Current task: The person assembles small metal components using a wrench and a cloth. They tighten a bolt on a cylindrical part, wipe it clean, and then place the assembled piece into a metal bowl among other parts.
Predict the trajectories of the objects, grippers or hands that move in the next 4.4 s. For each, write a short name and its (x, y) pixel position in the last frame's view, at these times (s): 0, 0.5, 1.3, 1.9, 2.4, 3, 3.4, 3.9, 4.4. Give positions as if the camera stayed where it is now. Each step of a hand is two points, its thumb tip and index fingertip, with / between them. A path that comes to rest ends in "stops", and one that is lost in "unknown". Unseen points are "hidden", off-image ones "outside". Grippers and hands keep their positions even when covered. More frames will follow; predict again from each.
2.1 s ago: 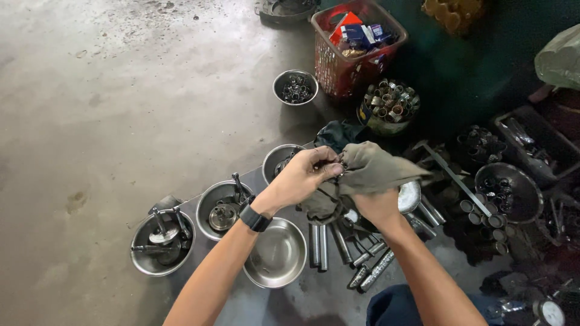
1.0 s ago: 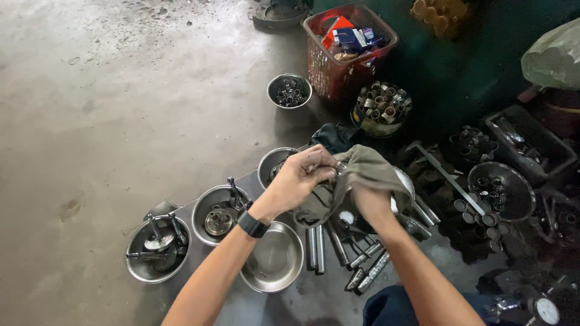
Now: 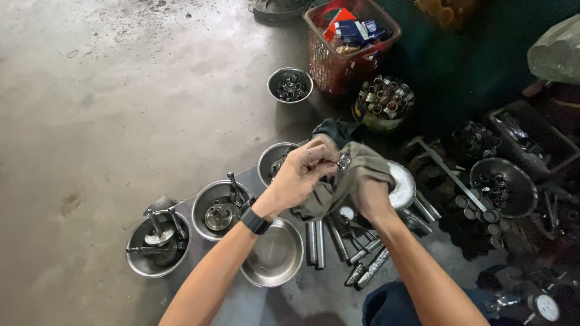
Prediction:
olive-grey cloth rag: (349, 177) (348, 176) (335, 144) (354, 176) (329, 183) (331, 190) (326, 196) (331, 186) (336, 187)
small metal needle bearing cage: (343, 161) (338, 162) (223, 106) (295, 126) (322, 152) (336, 153) (331, 155) (344, 148) (338, 151)
left hand: (337, 169)/(337, 162) (329, 169)/(332, 163) (217, 110)/(222, 109) (289, 123)/(300, 120) (318, 137)/(324, 153) (330, 162)/(332, 145) (327, 154)/(335, 153) (325, 162)/(327, 142) (334, 166)/(333, 134)
right hand: (344, 165)/(340, 170) (340, 172)/(340, 170) (480, 124)/(435, 106) (414, 151)/(413, 147) (338, 167)/(359, 118) (342, 160)/(345, 134) (333, 168)/(347, 134) (342, 162)/(357, 130) (341, 161)/(352, 132)

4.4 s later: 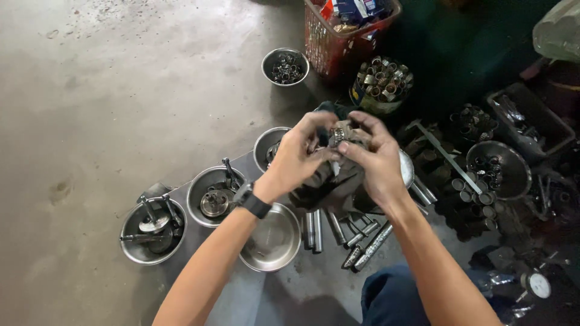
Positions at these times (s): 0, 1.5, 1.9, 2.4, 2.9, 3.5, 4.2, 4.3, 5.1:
olive-grey cloth rag: (335, 174) (325, 170) (331, 162) (333, 165) (341, 173) (347, 165) (344, 181) (343, 179) (346, 168)
small metal needle bearing cage: (338, 136) (334, 135) (311, 115) (334, 142) (338, 134) (338, 142) (347, 137) (342, 137) (318, 113)
left hand: (333, 151)/(332, 118) (323, 144)/(326, 127) (309, 127)/(312, 105) (331, 148)/(333, 137) (336, 146)/(343, 127) (339, 155)/(341, 121) (350, 149)/(352, 147) (343, 142)/(346, 145) (320, 126)/(321, 124)
right hand: (341, 147)/(352, 116) (344, 141)/(343, 125) (374, 139)/(357, 134) (344, 143)/(344, 128) (352, 145)/(341, 132) (357, 136)/(345, 133) (359, 133)/(346, 134) (355, 138)/(345, 136) (384, 129)/(358, 135)

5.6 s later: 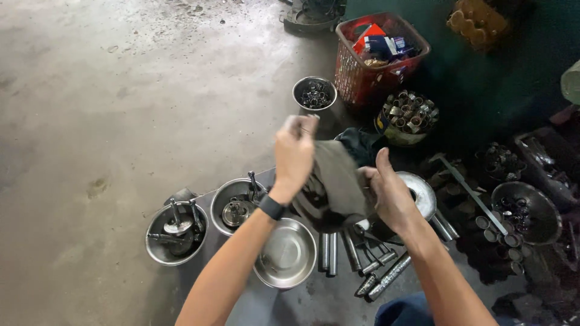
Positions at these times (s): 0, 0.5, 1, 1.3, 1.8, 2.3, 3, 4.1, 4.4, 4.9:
olive-grey cloth rag: (333, 186) (377, 179) (332, 185) (349, 190) (353, 187) (352, 185) (359, 186) (360, 186) (356, 191) (353, 194)
small metal needle bearing cage: (313, 119) (312, 119) (334, 154) (350, 155) (356, 152) (357, 155) (363, 153) (372, 152) (359, 152) (361, 156)
left hand: (314, 116)/(312, 123) (303, 122)/(309, 124) (334, 142)/(340, 152) (345, 164)/(356, 145) (352, 159)/(356, 144) (352, 153)/(354, 155) (359, 156)/(361, 151) (356, 164)/(358, 148) (357, 159)/(359, 151) (357, 155)/(362, 159)
right hand: (377, 156)/(348, 172) (443, 160)/(425, 161) (339, 175)/(356, 141) (355, 164)/(362, 145) (364, 163)/(371, 146) (361, 164)/(376, 146) (365, 166)/(382, 145) (375, 161)/(392, 143) (363, 167)/(377, 146) (359, 167)/(380, 146)

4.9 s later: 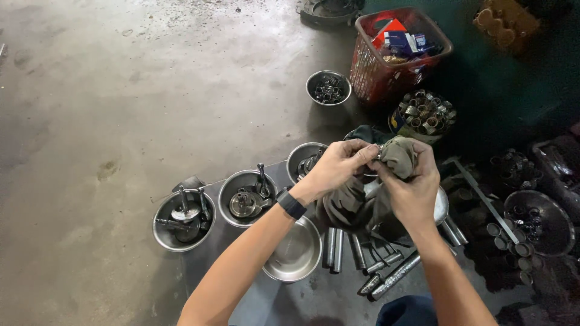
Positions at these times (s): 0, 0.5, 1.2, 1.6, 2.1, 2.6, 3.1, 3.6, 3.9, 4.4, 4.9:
olive-grey cloth rag: (367, 190) (380, 177) (374, 189) (369, 185) (373, 190) (376, 195) (377, 188) (365, 196) (351, 201) (355, 186) (348, 192)
small metal needle bearing cage: (378, 152) (378, 138) (380, 154) (374, 140) (376, 154) (391, 150) (385, 153) (376, 155) (367, 137) (358, 145) (360, 155)
left hand: (374, 151)/(378, 155) (374, 151)/(373, 136) (373, 157)/(377, 151) (367, 156)/(363, 129) (375, 173)/(375, 144) (383, 163)/(378, 144) (383, 161)/(380, 156) (373, 157)/(376, 159) (367, 146)/(366, 145) (359, 141)/(364, 142) (360, 162)/(360, 164)
right hand: (376, 163)/(399, 143) (406, 156)/(402, 140) (385, 161)/(384, 146) (385, 155)/(384, 142) (383, 157)/(385, 146) (401, 151)/(399, 143) (398, 152)/(390, 145) (386, 155)/(373, 148) (369, 164)/(360, 161) (366, 166)/(367, 161) (372, 169)/(377, 152)

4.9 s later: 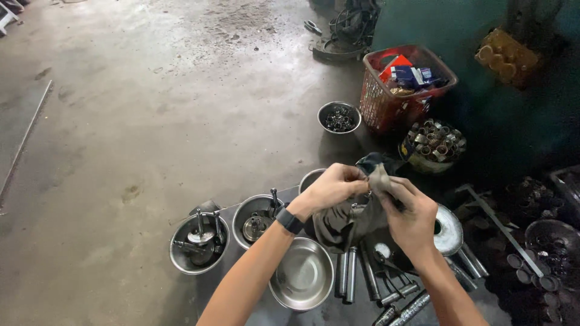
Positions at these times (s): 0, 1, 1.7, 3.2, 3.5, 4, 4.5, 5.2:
olive-grey cloth rag: (355, 216) (368, 221) (375, 220) (376, 214) (362, 197) (399, 187) (391, 188) hidden
small metal needle bearing cage: (367, 179) (393, 184) (401, 183) (385, 176) (361, 141) hidden hidden (401, 175)
left hand: (367, 186)/(367, 188) (387, 189)/(389, 184) (393, 188)/(397, 183) (383, 180)/(385, 170) (362, 148)/(363, 138) (349, 158)/(359, 157) (369, 177)/(374, 165) (429, 187)/(429, 188)
right hand: (378, 193)/(382, 177) (400, 189)/(399, 183) (404, 188)/(393, 178) (394, 186)/(399, 167) (365, 200)/(378, 159) (419, 176)/(432, 156) (394, 189)/(394, 175) unknown

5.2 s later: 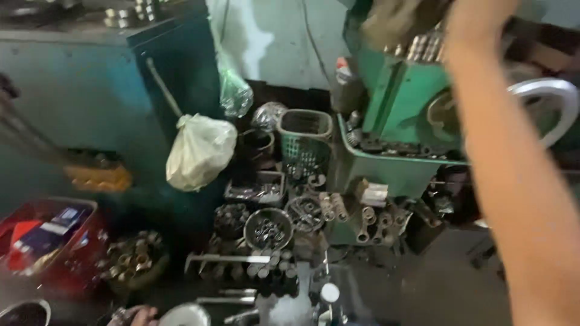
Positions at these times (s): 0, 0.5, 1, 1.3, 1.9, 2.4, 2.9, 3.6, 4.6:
small metal needle bearing cage: (121, 317) outside outside outside outside outside outside outside outside
left hand: (155, 294)/(159, 292) outside outside outside outside outside outside outside outside

